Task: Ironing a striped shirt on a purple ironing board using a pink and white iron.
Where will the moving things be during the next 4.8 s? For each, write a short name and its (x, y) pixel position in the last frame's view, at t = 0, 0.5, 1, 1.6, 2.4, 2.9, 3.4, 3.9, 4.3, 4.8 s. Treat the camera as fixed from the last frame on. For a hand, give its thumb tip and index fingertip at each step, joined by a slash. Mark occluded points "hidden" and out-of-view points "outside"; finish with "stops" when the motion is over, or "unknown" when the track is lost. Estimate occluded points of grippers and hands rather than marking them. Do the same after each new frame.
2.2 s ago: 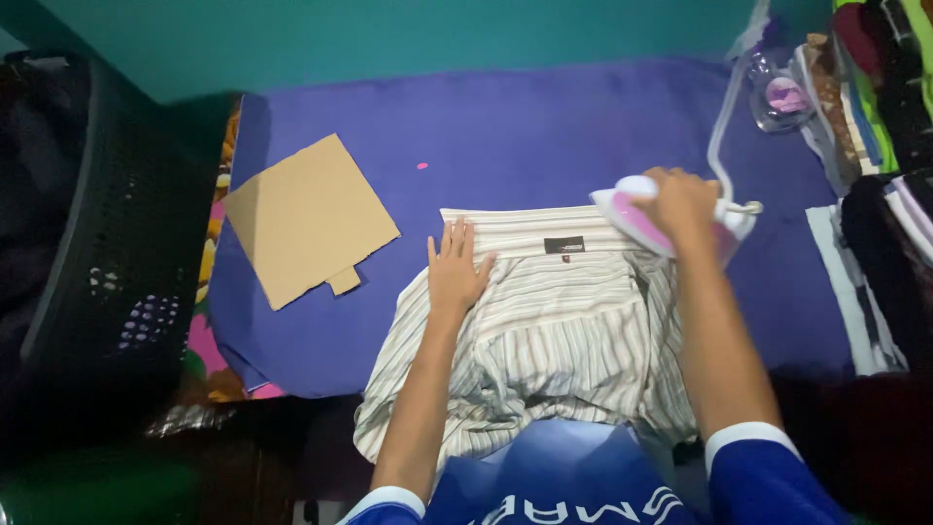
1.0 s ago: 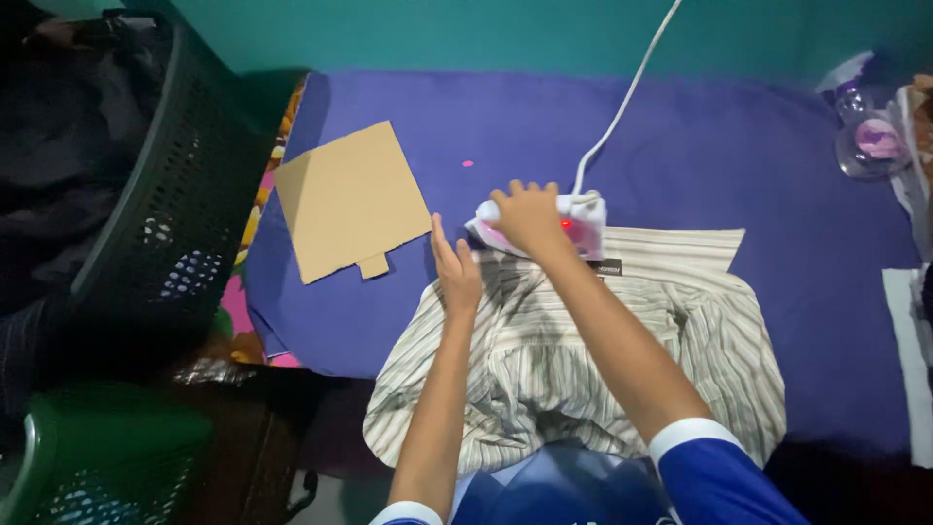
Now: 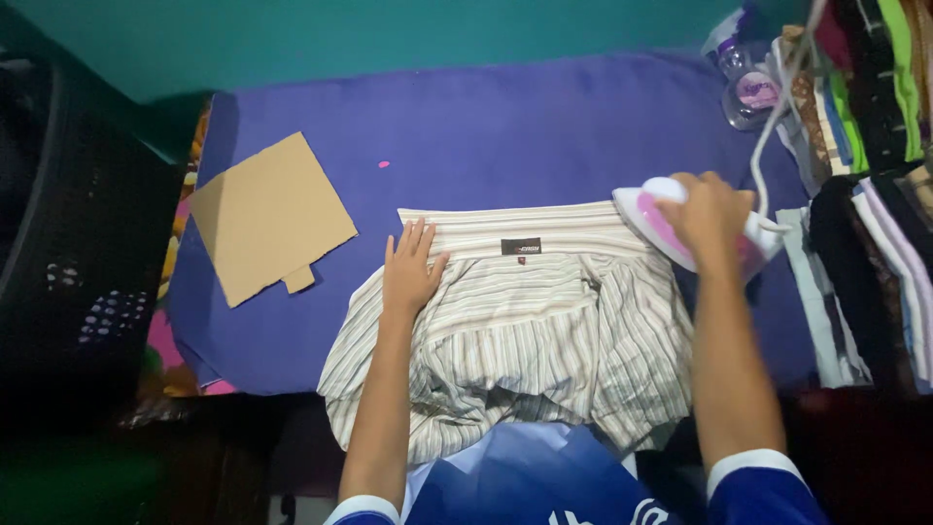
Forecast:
pink and white iron: (697, 226) (775, 171) (779, 179) stops
striped shirt: (510, 328) (514, 321) (522, 317) (549, 310) (517, 325) (556, 350) (527, 275) (499, 302) (500, 326) (497, 333)
left hand: (446, 254)/(432, 224) (439, 249)/(426, 222) (488, 232)/(501, 202) (562, 231)/(561, 240) (544, 242)/(558, 207) (513, 294)/(489, 280) (384, 273)/(372, 261) (412, 238)/(402, 220) (424, 304)/(409, 291) (465, 247)/(452, 243)
right hand: (656, 205)/(675, 178) (793, 175)/(843, 167) (746, 245)/(818, 234) (529, 352)/(536, 315) (673, 331)/(679, 318) (906, 385)/(890, 379) (619, 53)/(637, 44) (602, 310)/(614, 288) (612, 358)/(617, 332) (566, 241)/(579, 246)

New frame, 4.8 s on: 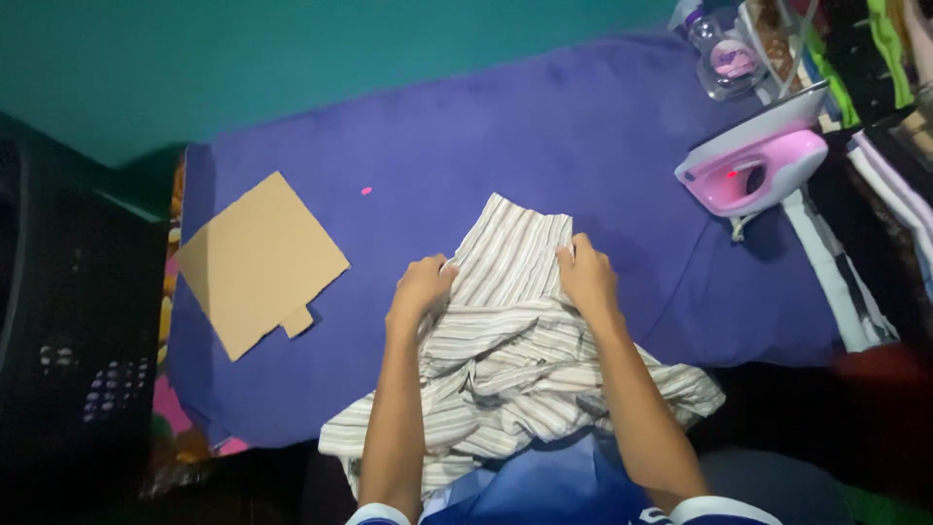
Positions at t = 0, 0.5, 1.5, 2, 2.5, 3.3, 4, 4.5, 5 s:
pink and white iron: (754, 157) (754, 157) (754, 157) (746, 143) (542, 237) (492, 254) (500, 251) (518, 210) (532, 220)
striped shirt: (503, 350) (509, 333) (505, 337) (495, 344) (478, 352) (475, 354) (486, 356) (495, 356) (491, 345)
left hand: (456, 269)/(444, 265) (456, 223)/(455, 224) (472, 257)/(460, 220) (409, 298)/(403, 289) (402, 303)/(394, 302) (400, 307)/(389, 301) (414, 266)/(394, 245) (470, 261)/(453, 230) (472, 260)/(453, 226)
right hand: (558, 247)/(573, 250) (587, 216)/(601, 203) (689, 209)/(740, 196) (749, 168)/(802, 136) (524, 245)/(499, 215) (463, 239)/(446, 228) (469, 238)/(457, 225) (490, 188)/(492, 170) (511, 192)/(518, 167)

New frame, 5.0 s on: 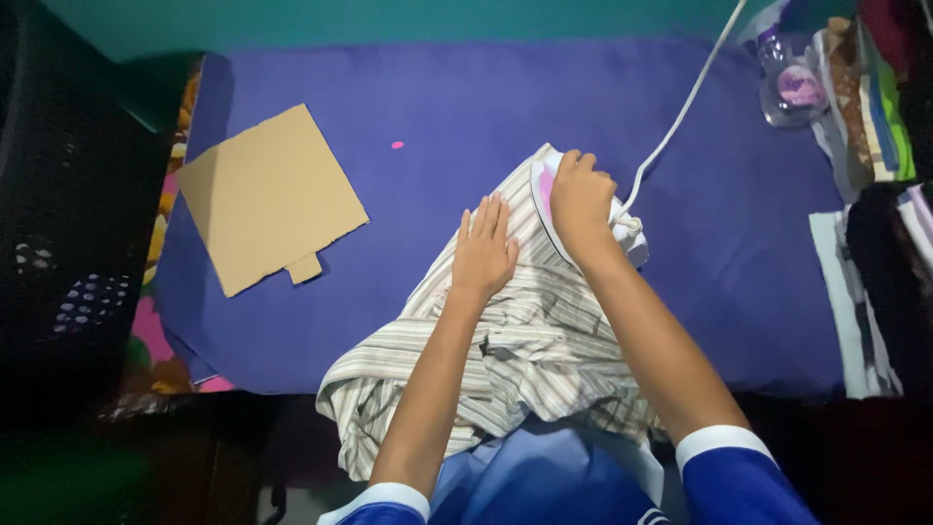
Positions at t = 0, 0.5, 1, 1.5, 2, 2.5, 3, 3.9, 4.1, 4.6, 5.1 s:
pink and white iron: (583, 210) (577, 182) (605, 214) (619, 236) (567, 240) (489, 234) (548, 219) (557, 171) (551, 180) (537, 206) (502, 220)
striped shirt: (518, 328) (512, 335) (502, 323) (498, 330) (488, 332) (488, 332) (477, 332) (490, 324) (486, 316) stops
left hand: (513, 239)/(501, 201) (509, 244)/(498, 203) (495, 231)/(484, 193) (431, 239)/(417, 241) (412, 235)/(404, 240) (396, 228)/(394, 232) (478, 208)/(467, 179) (458, 201)/(448, 174) (435, 182)/(435, 165) (365, 173)/(367, 159) (448, 206)/(439, 181)
right hand: (567, 177)/(581, 153) (566, 148)/(582, 126) (596, 177)/(610, 157) (591, 217)/(605, 185) (538, 242)/(522, 202) (458, 215)/(454, 198) (526, 182)/(530, 170) (534, 132)/(545, 111) (529, 145)/(535, 125) (504, 207)/(487, 175) (460, 192)/(467, 176)

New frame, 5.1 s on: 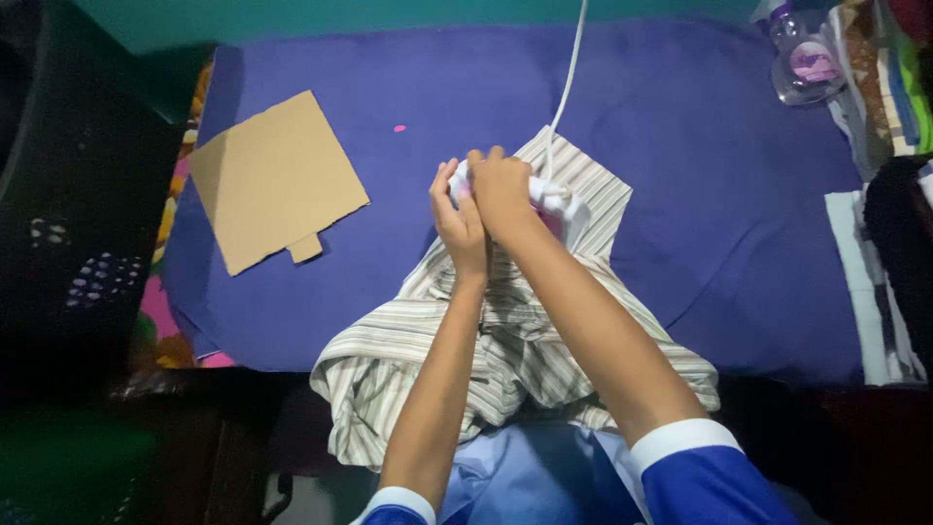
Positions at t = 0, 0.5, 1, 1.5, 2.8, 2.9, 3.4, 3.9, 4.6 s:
pink and white iron: (518, 204) (609, 190) (606, 160) (612, 160) (622, 204) (598, 205) (496, 192) (574, 152) (705, 214)
striped shirt: (518, 321) (513, 305) (510, 305) (513, 300) (508, 307) (508, 307) (508, 307) (498, 301) (521, 300)
left hand: (464, 189)/(454, 163) (537, 201)/(525, 160) (538, 203)/(525, 162) (528, 190)/(514, 152) (433, 218)/(427, 188) (426, 215)/(422, 186) (405, 206)/(397, 180) (453, 219)/(450, 187) (503, 182)/(493, 150)
right hand: (475, 176)/(482, 159) (594, 147)/(606, 127) (596, 114)/(606, 98) (600, 122)/(613, 98) (594, 219)/(571, 174) (570, 223)/(542, 179) (461, 181)/(453, 158) (548, 125)/(564, 95) (671, 193)/(716, 149)

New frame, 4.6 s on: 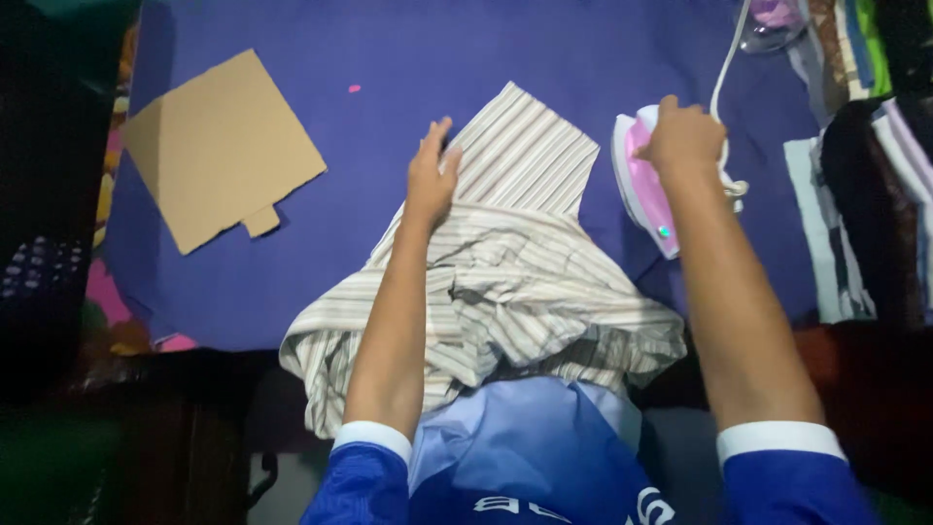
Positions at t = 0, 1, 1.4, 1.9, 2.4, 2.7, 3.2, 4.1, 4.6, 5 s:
pink and white iron: (665, 178) (652, 82) (542, 160) (482, 176) (641, 176) (742, 166) (809, 132) stops
striped shirt: (488, 277) (475, 277) (476, 282) (462, 287) (474, 278) (491, 275) (501, 281) (415, 294) (402, 302) (402, 305)
left hand: (461, 156)/(449, 124) (406, 199)/(390, 180) (402, 201)/(385, 176) (379, 188)/(368, 167) (398, 200)/(389, 185) (432, 174)/(419, 172) (483, 165)/(464, 180) (180, 194)/(222, 149) (29, 268)/(49, 193) (79, 229)/(108, 189)
right hand: (631, 159)/(672, 111) (632, 84)/(625, 27) (520, 168)/(492, 118) (452, 155)/(433, 141) (621, 163)/(642, 120) (730, 150)/(764, 113) (786, 154)/(875, 133) (601, 378)/(588, 365) (707, 346)/(711, 335) (716, 358)/(721, 343)

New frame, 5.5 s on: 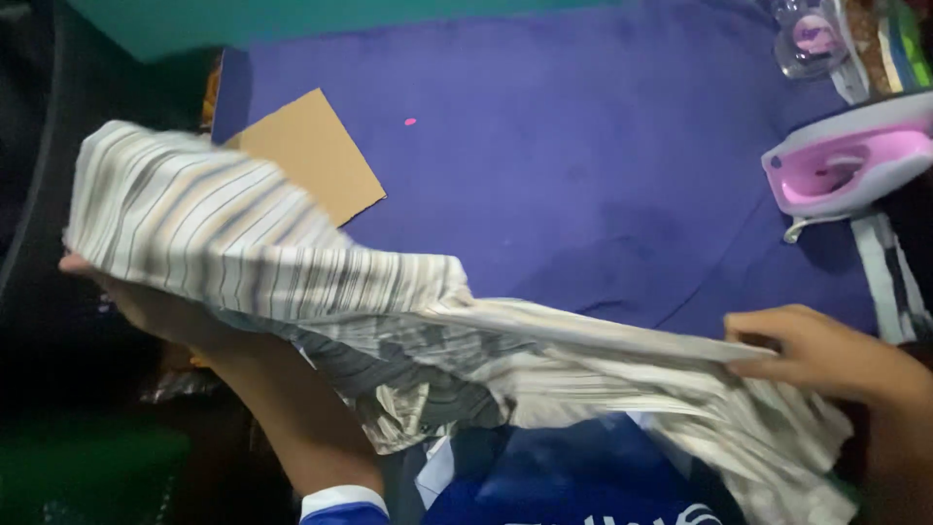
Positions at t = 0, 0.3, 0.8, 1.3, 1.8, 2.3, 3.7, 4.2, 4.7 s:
striped shirt: (445, 328) (468, 317) (498, 192) (492, 230) (484, 243) (488, 267) (508, 267) (530, 264) (520, 266)
left hand: (143, 262)/(99, 249) (122, 265)/(109, 233) (310, 66)/(281, 39) (320, 362)/(298, 369) (323, 373)/(313, 387) (263, 388)/(274, 379) (346, 250)/(318, 234) (401, 201)/(362, 179) (403, 146)/(379, 139)
right hand: (749, 378)/(752, 364) (906, 305)/(886, 302) (743, 40)/(749, 12) (618, 319)/(620, 306) (606, 293)/(598, 287) (662, 291)/(646, 276) (688, 290)/(702, 280) (751, 306)/(792, 277) (707, 147)/(692, 119)

